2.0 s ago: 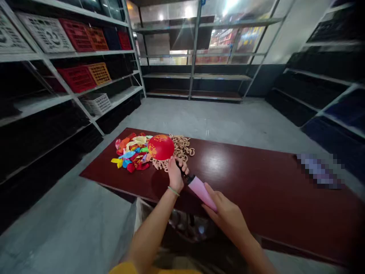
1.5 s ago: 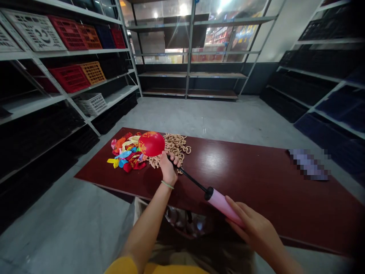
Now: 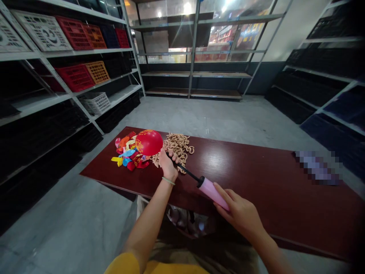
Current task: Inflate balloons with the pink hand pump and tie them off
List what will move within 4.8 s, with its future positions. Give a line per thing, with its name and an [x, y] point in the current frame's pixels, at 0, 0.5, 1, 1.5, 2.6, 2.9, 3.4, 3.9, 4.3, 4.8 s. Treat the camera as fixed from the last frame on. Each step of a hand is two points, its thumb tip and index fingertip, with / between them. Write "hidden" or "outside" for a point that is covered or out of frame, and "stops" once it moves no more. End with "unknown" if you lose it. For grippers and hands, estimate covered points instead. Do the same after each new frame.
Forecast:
red balloon with gold print: [149, 142] [158, 142] [157, 139] [163, 142] [161, 142] [152, 139] [155, 140] [152, 141] [151, 139] [163, 138]
pink hand pump: [210, 190] [200, 183] [220, 191] [197, 179] [197, 182] [213, 192] [201, 183] [209, 192] [213, 192] [201, 184]
left hand: [164, 147]/[167, 151] [172, 149]/[174, 154] [171, 145]/[173, 148] [177, 150]/[180, 155] [177, 150]/[179, 154] [169, 146]/[170, 149] [172, 149]/[174, 153] [170, 146]/[172, 150] [165, 145]/[167, 149] [178, 149]/[180, 153]
right hand: [219, 201]/[215, 183] [207, 197]/[207, 178] [231, 204]/[227, 186] [204, 189]/[203, 172] [202, 192]/[203, 174] [222, 205]/[220, 186] [207, 194]/[207, 177] [218, 205]/[216, 185] [221, 202]/[220, 185] [208, 198]/[209, 179]

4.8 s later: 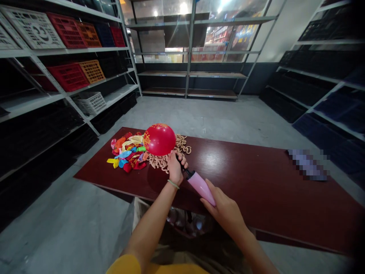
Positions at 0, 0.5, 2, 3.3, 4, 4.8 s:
red balloon with gold print: [160, 139] [148, 140] [169, 141] [150, 136] [156, 140] [154, 138]
pink hand pump: [198, 184] [215, 197] [204, 184] [205, 188] [197, 181] [206, 190]
left hand: [175, 149]/[177, 154] [165, 146]/[167, 150] [185, 154]/[186, 157] [173, 146]/[176, 150] [175, 150]/[179, 155] [174, 148]/[177, 153]
right hand: [205, 198]/[206, 180] [226, 211]/[224, 192] [208, 194]/[210, 179] [211, 201]/[212, 183] [202, 190]/[202, 173] [212, 200]/[212, 182]

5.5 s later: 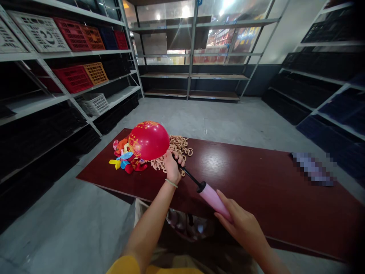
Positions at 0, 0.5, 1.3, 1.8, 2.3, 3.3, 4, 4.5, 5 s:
red balloon with gold print: [149, 140] [157, 144] [161, 134] [174, 138] [168, 137] [195, 146] [195, 166] [194, 169] [193, 174]
pink hand pump: [211, 197] [199, 187] [237, 174] [227, 172] [240, 183] stops
beige piece of yarn: hidden hidden hidden hidden hidden [198, 156] [187, 150] hidden hidden
left hand: [171, 149]/[173, 152] [177, 155]/[180, 159] [170, 153]/[172, 158] [176, 158]/[177, 164] [173, 157]/[174, 163] [185, 162]/[179, 167] [185, 169]/[179, 176] [183, 160]/[174, 169] [181, 153]/[173, 163]
right hand: [220, 212]/[219, 191] [204, 198]/[204, 180] [242, 185]/[246, 171] [230, 181]/[234, 167] [189, 154]/[189, 153] [214, 148]/[206, 154] [188, 170]/[182, 161] [186, 167]/[182, 156] [178, 161]/[183, 162]

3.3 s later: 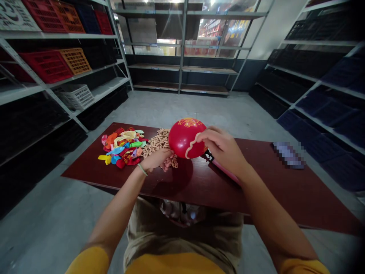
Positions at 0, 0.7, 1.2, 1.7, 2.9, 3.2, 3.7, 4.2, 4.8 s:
red balloon with gold print: [187, 138] [188, 156] [187, 160] [186, 164] [190, 163] [190, 164] [201, 161] [199, 166] [194, 176]
beige piece of yarn: [191, 145] [180, 142] hidden hidden hidden hidden [190, 136] [187, 143] [190, 145]
left hand: [178, 153]/[172, 159] [179, 160]/[173, 167] [176, 151]/[168, 160] [174, 145]/[167, 154] [177, 147]/[178, 146] [178, 147]/[179, 146] [187, 151]/[190, 150] [188, 153]/[191, 153] [187, 147]/[189, 146]
right hand: [206, 138]/[198, 143] [181, 161]/[175, 152] [179, 158]/[175, 148] [171, 153]/[176, 153] [181, 148]/[182, 153] [180, 151]/[180, 151] [193, 138]/[187, 132] [191, 143]/[187, 144] [195, 144]/[193, 145]

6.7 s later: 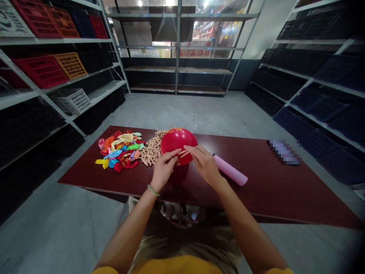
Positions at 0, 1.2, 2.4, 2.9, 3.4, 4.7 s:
red balloon with gold print: [179, 145] [179, 145] [185, 150] [183, 149] [184, 150] [177, 141]
beige piece of yarn: [184, 152] [180, 157] [184, 164] [181, 155] [182, 156] [185, 158]
left hand: [178, 157]/[181, 150] [177, 158]/[177, 155] [189, 168]/[186, 169] [186, 164]/[185, 166] [186, 164]/[186, 164] [183, 162]/[183, 159]
right hand: [193, 154]/[185, 150] [188, 156]/[183, 157] [183, 158]/[181, 158] [185, 154]/[186, 156] [186, 161]/[184, 161] [188, 157]/[186, 158]

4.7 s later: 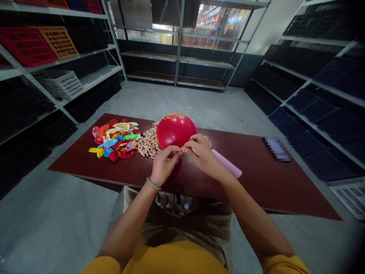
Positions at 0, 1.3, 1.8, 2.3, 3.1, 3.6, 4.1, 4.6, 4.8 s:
red balloon with gold print: [176, 132] [185, 136] [189, 114] [192, 108] hidden hidden hidden hidden [200, 124]
pink hand pump: [225, 162] [225, 162] [225, 162] [225, 162] [225, 162] [225, 162] [225, 162] [225, 162] [218, 160]
beige piece of yarn: [184, 150] [179, 149] [184, 134] [189, 128] hidden hidden hidden hidden hidden
uninflated red balloon: hidden hidden hidden hidden [129, 150] [121, 152] [144, 149] [182, 151] [179, 147]
left hand: [182, 153]/[182, 151] [171, 145]/[169, 149] [176, 133]/[174, 137] [179, 132]/[176, 128] [127, 144]/[128, 143] [115, 154]/[118, 152] [142, 149]/[152, 156] [183, 150]/[184, 150] [181, 147]/[181, 145]
right hand: [186, 149]/[184, 150] [189, 154]/[190, 154] [197, 139]/[212, 127] [196, 118]/[205, 113] [149, 134]/[146, 130] [128, 152]/[125, 155] [147, 144]/[143, 143] [188, 160]/[186, 158] [208, 160]/[210, 153]

